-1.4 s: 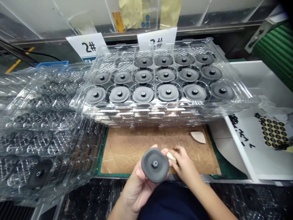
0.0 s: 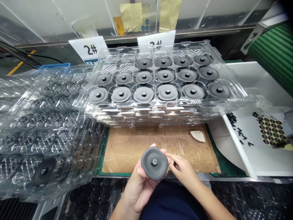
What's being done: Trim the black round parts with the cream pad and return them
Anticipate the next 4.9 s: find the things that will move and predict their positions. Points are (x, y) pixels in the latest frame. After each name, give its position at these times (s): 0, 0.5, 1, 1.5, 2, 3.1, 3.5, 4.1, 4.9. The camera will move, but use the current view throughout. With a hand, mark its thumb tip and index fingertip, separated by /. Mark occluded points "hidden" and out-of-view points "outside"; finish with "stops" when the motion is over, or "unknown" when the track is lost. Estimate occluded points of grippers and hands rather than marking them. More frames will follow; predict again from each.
black round part: (154, 163) (152, 156) (153, 158) (166, 165) (163, 172) (167, 154) (163, 156) (157, 158) (169, 166)
cream wedge pad: (169, 160) (169, 160) (161, 169) (167, 150) (164, 141) (155, 165) (154, 158) (174, 146) (170, 148)
left hand: (142, 168)/(152, 148) (143, 157)/(145, 140) (156, 160)/(154, 145) (158, 172)/(160, 148) (155, 181)/(164, 156) (161, 167)/(168, 150) unknown
right hand: (168, 160)/(163, 156) (171, 156)/(165, 151) (159, 167)/(148, 167) (179, 162)/(165, 158) (175, 147)/(162, 147) (175, 160)/(161, 165) (172, 158)/(157, 164) (173, 149)/(166, 140) (186, 160)/(171, 156)

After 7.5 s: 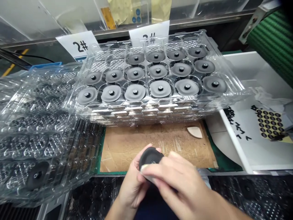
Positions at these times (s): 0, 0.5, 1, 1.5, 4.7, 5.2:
black round part: (150, 161) (154, 171) (146, 171) (144, 171) (15, 175) (15, 175)
black round part: hidden hidden hidden hidden (242, 139) (166, 179)
cream wedge pad: (146, 169) (147, 154) (154, 147) stops
left hand: (150, 173)/(152, 148) (147, 172)/(158, 155) (128, 175)/(146, 152) (135, 187)/(131, 150) unknown
right hand: (159, 175)/(145, 171) (153, 161)/(141, 165) (158, 143)/(152, 139) (160, 155)/(154, 156) (218, 147)/(220, 118) (152, 204)/(154, 166)

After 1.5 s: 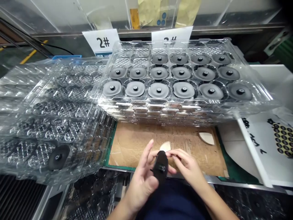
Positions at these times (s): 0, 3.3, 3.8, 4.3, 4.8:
black round part: (161, 167) (40, 152) stops
black round part: hidden (273, 146) (180, 178) (147, 147) (151, 144)
right hand: (173, 155)/(167, 154) (245, 152)/(250, 123) (166, 201)/(167, 164) (166, 150)/(160, 143) (166, 150)/(162, 149)

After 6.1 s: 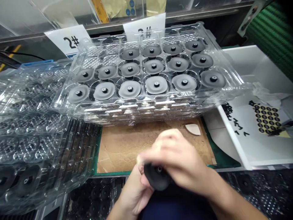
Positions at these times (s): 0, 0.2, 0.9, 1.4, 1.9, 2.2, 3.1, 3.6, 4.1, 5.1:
black round part: (158, 174) (154, 164) (155, 168) (149, 164) (153, 159) (152, 154) (140, 144) (139, 149) (139, 159) (136, 156)
cream wedge pad: (140, 159) (165, 144) (154, 155) (153, 176) (158, 170) (153, 177) (175, 154) (177, 153) (156, 168) (153, 165)
left hand: (151, 176)/(158, 156) (144, 171)/(153, 149) (149, 166)/(152, 149) (153, 174)/(149, 152) (154, 165)/(150, 143) (148, 155)/(146, 138) (133, 150)/(136, 136) (132, 154)/(132, 139) (142, 175)/(129, 149) (141, 168)/(125, 146)
right hand: (157, 156)/(145, 159) (166, 144)/(160, 136) (163, 155)/(155, 150) (152, 175)/(142, 174) (170, 171)/(159, 166) (163, 173)/(153, 171) (171, 153)/(171, 146) (174, 155)/(170, 150) (155, 169)/(146, 161) (152, 161)/(144, 153)

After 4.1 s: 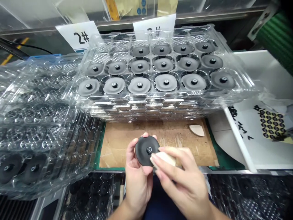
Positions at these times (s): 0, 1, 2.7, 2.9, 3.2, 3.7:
black round part: (148, 150) (145, 147) (167, 170) (159, 168) (162, 159) (159, 154)
cream wedge pad: (164, 160) (161, 157) (160, 157) (157, 173) (173, 144) (177, 143)
left hand: (152, 165)/(137, 141) (150, 159)/(133, 137) (160, 173)/(170, 155) (161, 168)/(169, 151) (150, 165)/(161, 145) (153, 156)/(155, 138)
right hand: (163, 161)/(154, 152) (159, 154)/(152, 145) (173, 157)/(157, 161) (173, 163)/(156, 168) (175, 142)/(168, 137) (176, 143)/(172, 138)

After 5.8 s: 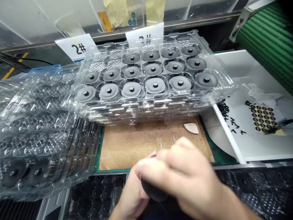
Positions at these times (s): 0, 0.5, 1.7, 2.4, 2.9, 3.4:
black round part: hidden (151, 161) (152, 159) (152, 163) (155, 170) (154, 174)
cream wedge pad: (140, 169) (147, 138) (165, 160) (181, 143) (147, 161) (139, 157)
right hand: (148, 176)/(141, 182) (156, 143)/(144, 143) (166, 161)/(154, 160) (178, 150)/(169, 140) (155, 165)/(140, 168) (156, 162)/(142, 164)

